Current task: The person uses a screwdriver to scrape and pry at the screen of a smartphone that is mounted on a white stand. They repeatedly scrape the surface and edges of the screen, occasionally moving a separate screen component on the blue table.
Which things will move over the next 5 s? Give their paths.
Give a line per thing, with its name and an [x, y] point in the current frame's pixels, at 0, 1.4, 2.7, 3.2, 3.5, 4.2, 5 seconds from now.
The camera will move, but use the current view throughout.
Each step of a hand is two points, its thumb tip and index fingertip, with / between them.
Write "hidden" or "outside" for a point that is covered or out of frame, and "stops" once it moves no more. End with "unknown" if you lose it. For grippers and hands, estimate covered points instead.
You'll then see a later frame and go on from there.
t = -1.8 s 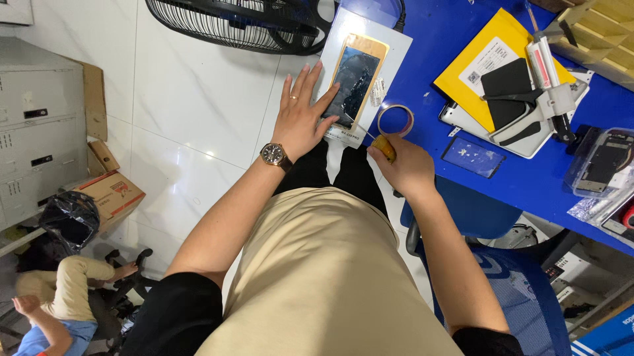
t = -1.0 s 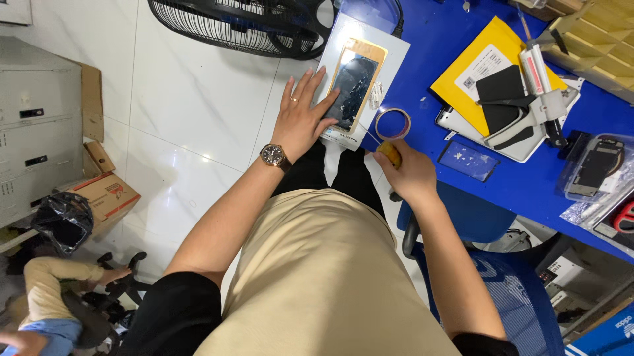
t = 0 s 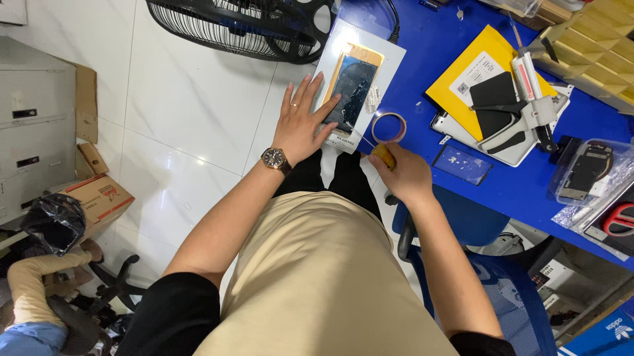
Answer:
yellow-handled screwdriver: [382, 154] [487, 272] [493, 305] [498, 308] [496, 307] [450, 176] [405, 132]
black scraped smartphone screen: [350, 93] [340, 90] [340, 90] [340, 90] [340, 90] [348, 85] [359, 103]
left hand: [338, 122]/[341, 96] [456, 246]/[441, 239] [463, 167]/[462, 165] [472, 170]/[464, 168] [473, 174]/[476, 171] [366, 110]/[353, 108] [344, 120]/[365, 78]
right hand: [369, 154]/[381, 146] [476, 279]/[481, 285] [486, 306]/[481, 302] [490, 308]/[486, 319] [489, 308]/[486, 314] [439, 176]/[441, 184] [392, 132]/[415, 139]

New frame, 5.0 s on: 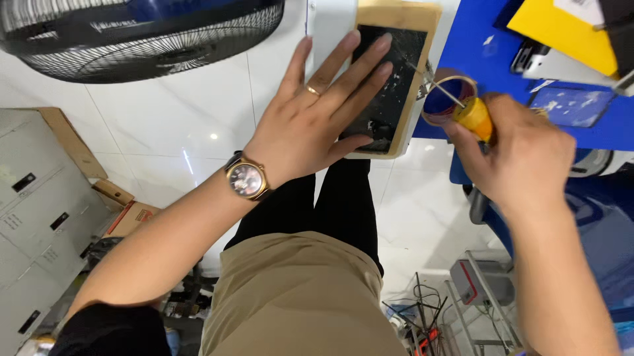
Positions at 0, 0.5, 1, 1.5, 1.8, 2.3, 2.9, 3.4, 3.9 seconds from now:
yellow-handled screwdriver: [472, 115] [458, 113] [455, 114] [453, 119] [457, 115] [457, 115] [452, 122] [445, 129] [456, 122]
black scraped smartphone screen: [382, 89] [363, 89] [360, 95] [362, 96] [364, 93] [364, 91] [366, 91] stops
left hand: [369, 131]/[391, 66] [376, 138]/[374, 65] [370, 140]/[370, 68] [371, 140]/[369, 67] [372, 138]/[369, 67] [371, 136]/[358, 68] [371, 136]/[358, 70] [374, 133]/[362, 70] [373, 133]/[364, 76]
right hand: [448, 121]/[490, 121] [440, 129]/[474, 114] [439, 129]/[468, 107] [438, 138]/[465, 99] [441, 135]/[468, 101] [443, 134]/[468, 111] [437, 137]/[464, 108] [428, 148]/[461, 124] [440, 136]/[477, 124]

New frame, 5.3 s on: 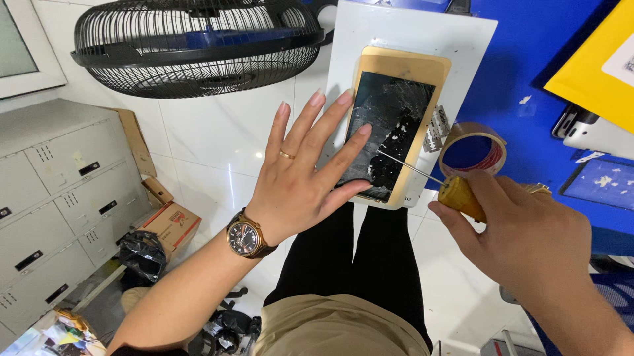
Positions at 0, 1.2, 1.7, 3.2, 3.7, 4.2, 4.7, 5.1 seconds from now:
yellow-handled screwdriver: [457, 194] [454, 213] [452, 215] [468, 223] [464, 224] stops
right hand: [438, 206]/[479, 197] [435, 227]/[475, 216] [430, 227]/[471, 216] [444, 236]/[487, 215] [443, 236]/[488, 226] [445, 237]/[485, 223] [444, 240]/[482, 226] [446, 243]/[480, 222]

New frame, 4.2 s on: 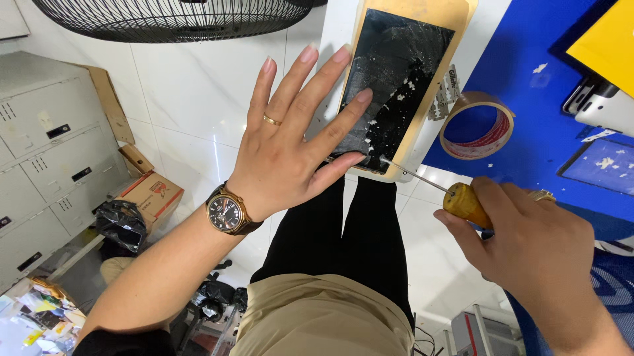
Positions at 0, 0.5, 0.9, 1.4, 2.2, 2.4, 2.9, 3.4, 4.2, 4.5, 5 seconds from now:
yellow-handled screwdriver: [461, 201] [460, 203] [460, 205] [462, 198] [479, 209] [468, 260] outside outside outside outside outside
left hand: [368, 150]/[369, 94] [368, 150]/[369, 94] [365, 149]/[368, 95] [366, 150]/[367, 95] [348, 136]/[389, 140] [327, 137]/[377, 143] outside/[341, 347] outside outside/[573, 188] [596, 162]/[590, 142] [616, 154]/[583, 149]
right hand: [440, 214]/[483, 201] [439, 217]/[479, 204] [440, 220]/[477, 200] [441, 211]/[483, 193] [459, 224]/[485, 194] [449, 272]/[468, 242] outside outside outside outside outside

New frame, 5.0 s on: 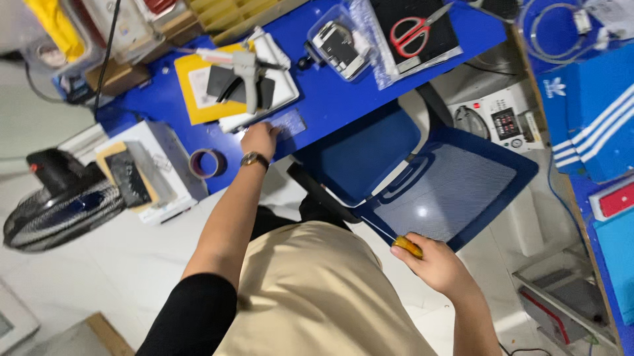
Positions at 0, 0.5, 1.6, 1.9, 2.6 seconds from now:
yellow-handled screwdriver: [405, 244] [395, 242] [184, 188] [173, 193] [175, 192]
black scraped smartphone screen: [128, 179] [128, 179] [123, 174] [142, 171] [133, 174]
left hand: [279, 129]/[272, 137] [271, 133]/[274, 126] [119, 194]/[106, 174] [139, 195]/[128, 170] [130, 196]/[126, 171]
right hand: [393, 250]/[408, 256] [385, 247]/[403, 256] [173, 194]/[187, 188] [160, 198]/[183, 193] [164, 201]/[187, 194]

